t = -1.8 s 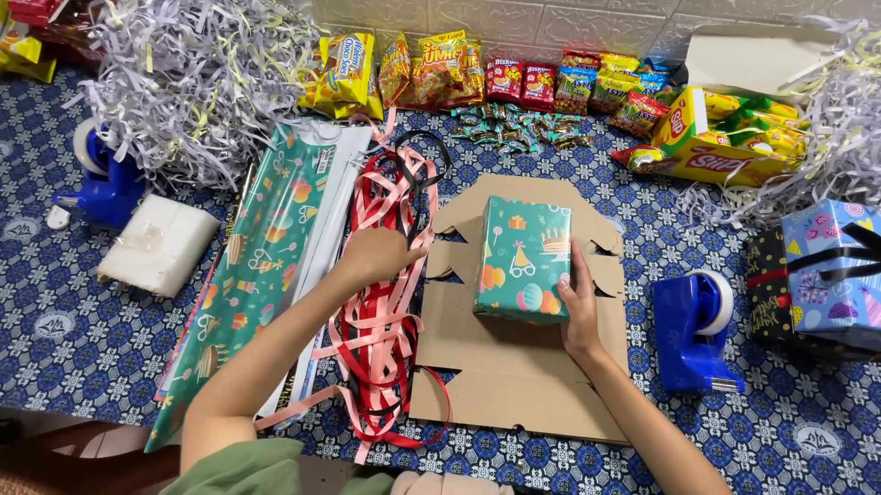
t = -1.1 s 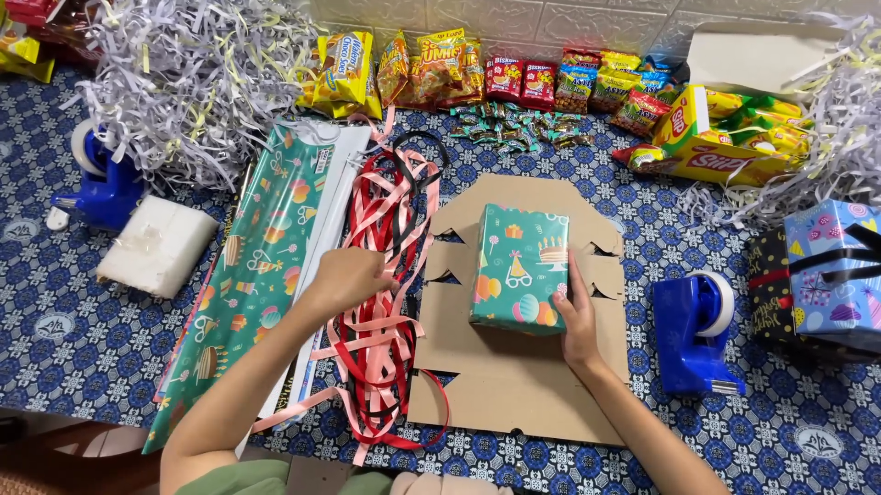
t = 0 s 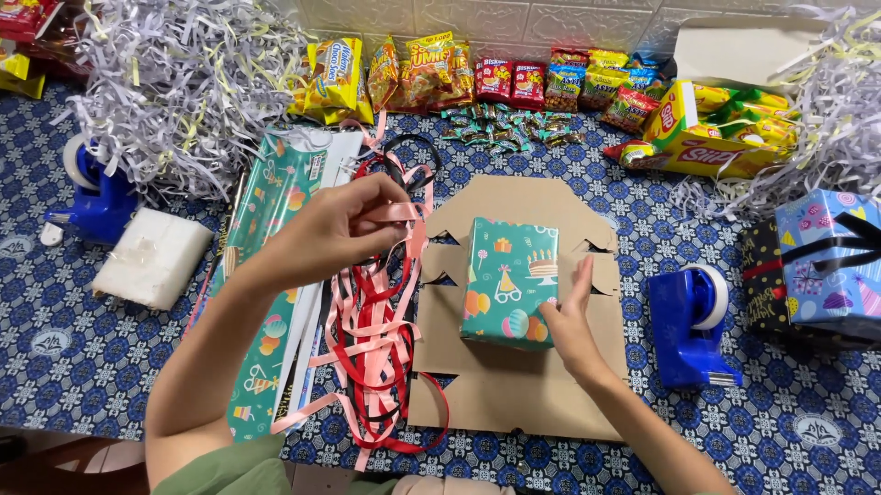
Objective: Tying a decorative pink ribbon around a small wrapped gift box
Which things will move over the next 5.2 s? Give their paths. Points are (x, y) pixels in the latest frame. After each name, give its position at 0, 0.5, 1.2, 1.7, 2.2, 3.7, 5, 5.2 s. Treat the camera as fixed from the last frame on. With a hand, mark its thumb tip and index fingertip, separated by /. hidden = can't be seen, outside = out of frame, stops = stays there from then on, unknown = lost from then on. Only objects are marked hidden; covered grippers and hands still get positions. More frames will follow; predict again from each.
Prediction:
teal wrapped gift box: (511, 282) (504, 283) (504, 283) (504, 283) (504, 283) (551, 255) (510, 271) (510, 271)
pink satin ribbon: (399, 213) (444, 196) (446, 84) (481, 191) (469, 225) (445, 262) (455, 268) (456, 270)
left hand: (400, 235)/(407, 215) (453, 154)/(442, 135) outside/(83, 28) (332, 180)/(334, 185) (359, 221)/(350, 215) (499, 306)/(506, 288) (436, 255)/(432, 241) (435, 259)/(418, 244)
right hand: (544, 312)/(591, 256) (452, 230)/(455, 204) (813, 193)/(800, 214) (630, 200)/(632, 206) (622, 225)/(629, 192) (557, 335)/(579, 239) (583, 264)/(573, 253) (571, 285)/(574, 261)

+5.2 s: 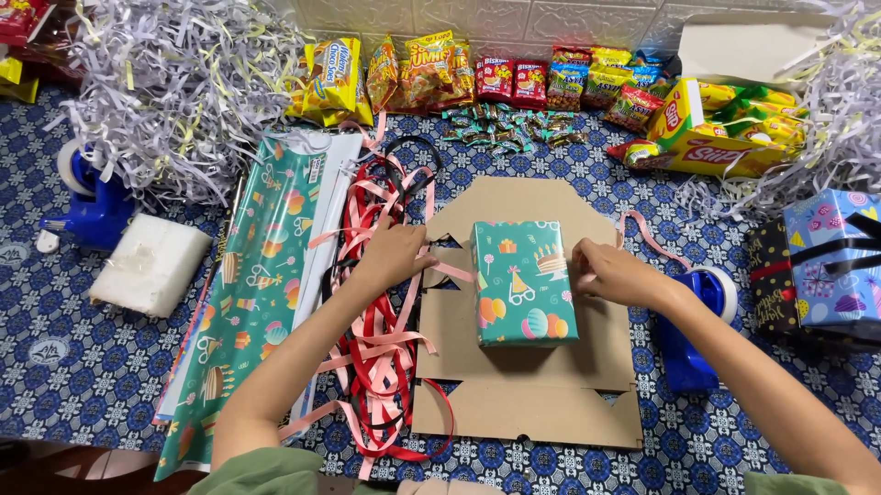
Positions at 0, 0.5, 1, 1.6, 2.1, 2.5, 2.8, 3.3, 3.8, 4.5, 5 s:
pink satin ribbon: (458, 274) (450, 273) (442, 278) (426, 268) (427, 265) (429, 267) (431, 267) (426, 265) (429, 254) (485, 218) (493, 206)
left hand: (437, 262)/(420, 247) (395, 265)/(387, 264) (301, 253)/(266, 266) (239, 205)/(244, 221) (221, 183)/(236, 194) (203, 189)/(216, 202) (200, 186)/(214, 206) (174, 164)/(186, 186) (262, 139)/(272, 164) (429, 75)/(514, 134) (513, 159)/(536, 110)
right hand: (576, 288)/(579, 263) (579, 300)/(601, 291) (629, 278)/(645, 284) (654, 262)/(667, 273) (646, 248)/(645, 255) (659, 242)/(653, 257) (653, 254)/(650, 270) (657, 255)/(632, 255) (755, 207)/(720, 228) (681, 219)/(674, 210) (708, 189)/(703, 180)

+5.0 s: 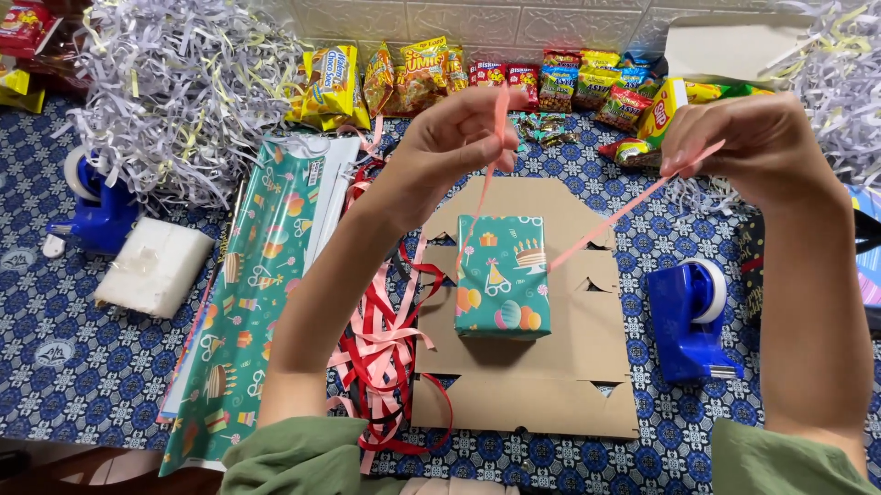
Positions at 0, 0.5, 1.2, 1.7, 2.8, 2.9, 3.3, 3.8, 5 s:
pink satin ribbon: (483, 195) (507, 218) (587, 144) (588, 141) (568, 161) (564, 168) (546, 178) (534, 181) (539, 191)
left hand: (499, 148)/(520, 103) (558, 152)/(572, 132) (581, 136)/(589, 136) (578, 138)/(580, 136) (575, 144)/(571, 139) (571, 146)/(567, 142) (553, 140)/(547, 139) (545, 133)/(539, 126) (532, 171)/(535, 185)
right hand: (685, 175)/(681, 167) (655, 164)/(655, 145) (608, 136)/(609, 132) (604, 135)/(602, 128) (594, 128)/(621, 69) (596, 124)/(620, 72) (614, 103)/(638, 74) (584, 150)/(575, 146) (531, 196)/(546, 181)

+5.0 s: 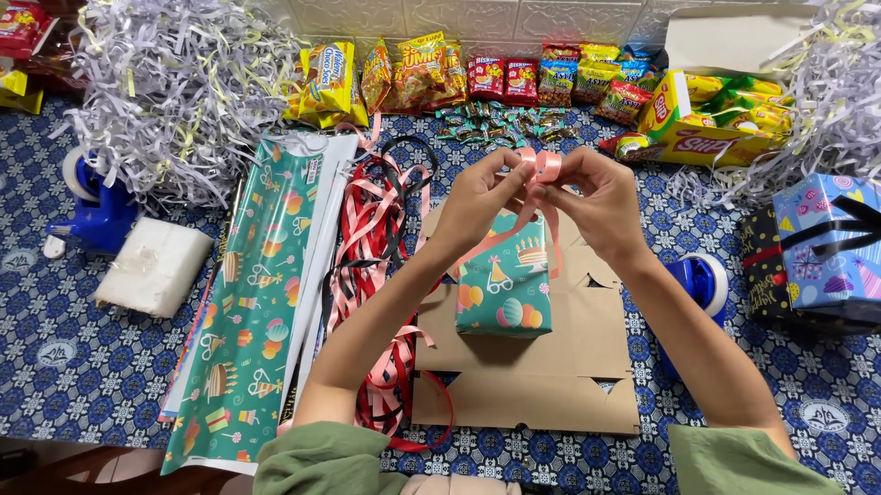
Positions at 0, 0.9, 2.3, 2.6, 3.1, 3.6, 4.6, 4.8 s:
pink satin ribbon: (537, 186) (539, 198) (522, 214) (515, 229) (500, 254) (500, 265) (511, 264) (511, 260)
left hand: (529, 166)/(533, 180) (520, 199)/(523, 193) (520, 225)/(521, 227) (463, 231)/(465, 231) (386, 228)/(393, 229) (376, 240)/(384, 244) (410, 264)/(412, 254) (401, 259)/(404, 265)
right hand: (529, 191)/(543, 176) (519, 192)/(534, 183) (547, 189)/(555, 191) (591, 209)/(600, 216) (607, 256)/(607, 251) (613, 270)/(612, 265) (611, 250)/(612, 244) (612, 261)/(627, 244)

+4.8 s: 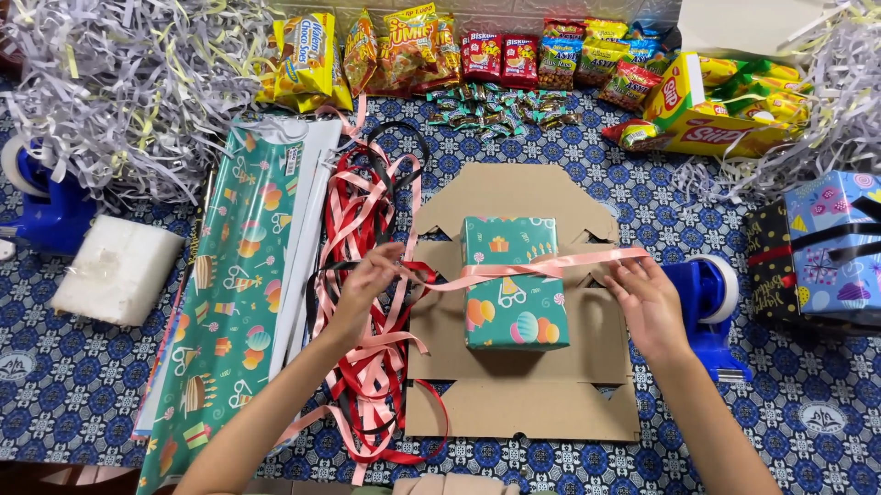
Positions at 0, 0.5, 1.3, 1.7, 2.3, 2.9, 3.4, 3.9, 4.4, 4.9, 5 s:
teal wrapped gift box: (515, 283) (515, 283) (520, 284) (525, 288) (525, 298) (524, 280) stops
pink satin ribbon: (512, 269) (513, 268) (517, 280) (520, 281) (518, 288) (519, 276) (515, 269) (514, 270) (512, 265) (535, 263) (535, 263)
left hand: (391, 270)/(395, 274) (464, 287)/(449, 278) (458, 293)/(454, 310) (462, 298)/(458, 316) (457, 309)/(449, 325) (465, 313)/(454, 321) (469, 319)/(459, 323) (472, 318)/(467, 324) (461, 297)/(464, 292) (519, 271)/(528, 268) (518, 262)/(528, 262)
right hand: (619, 269)/(634, 248) (574, 263)/(569, 244) (566, 268)/(565, 276) (577, 257)/(580, 273) (575, 259)/(574, 276) (567, 243)/(571, 252) (552, 218)/(560, 229) (558, 222)/(565, 230) (552, 228)/(560, 232) stops

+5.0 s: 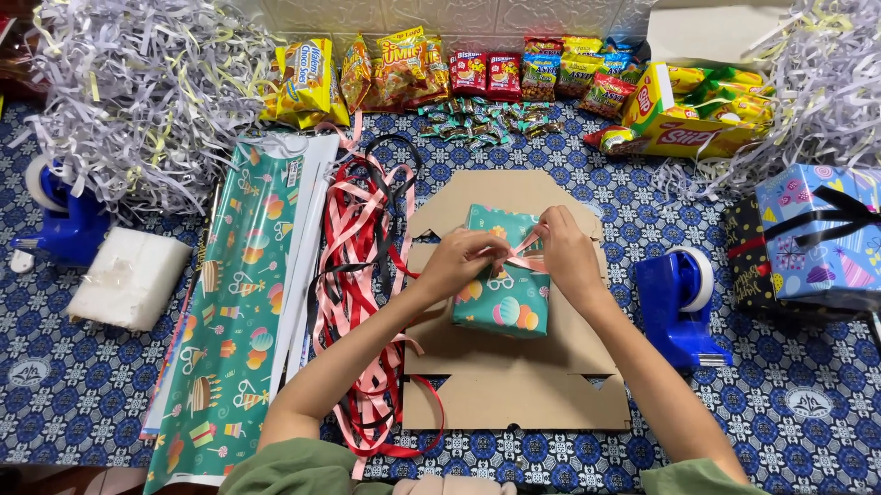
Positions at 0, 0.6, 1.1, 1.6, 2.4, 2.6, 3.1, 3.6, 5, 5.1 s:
pink satin ribbon: (519, 256) (522, 256) (519, 255) (514, 253) (506, 260) (500, 258) (501, 259) (508, 253) (503, 236) (504, 235)
left hand: (501, 255)/(511, 254) (519, 264)/(517, 256) (512, 257)/(507, 250) (509, 249)/(492, 235) (504, 250)/(491, 237) (502, 249)/(496, 232) (500, 257)/(499, 226) (506, 247)/(502, 245) (497, 224)/(498, 210) (500, 225)/(499, 223)
right hand: (535, 226)/(544, 227) (534, 226)/(544, 227) (534, 227)/(544, 227) (547, 235)/(553, 233) (517, 266)/(517, 272) (506, 261)/(507, 268) (510, 258)/(510, 262) (521, 263)/(520, 248) (510, 234)/(507, 224) (505, 238)/(507, 229)

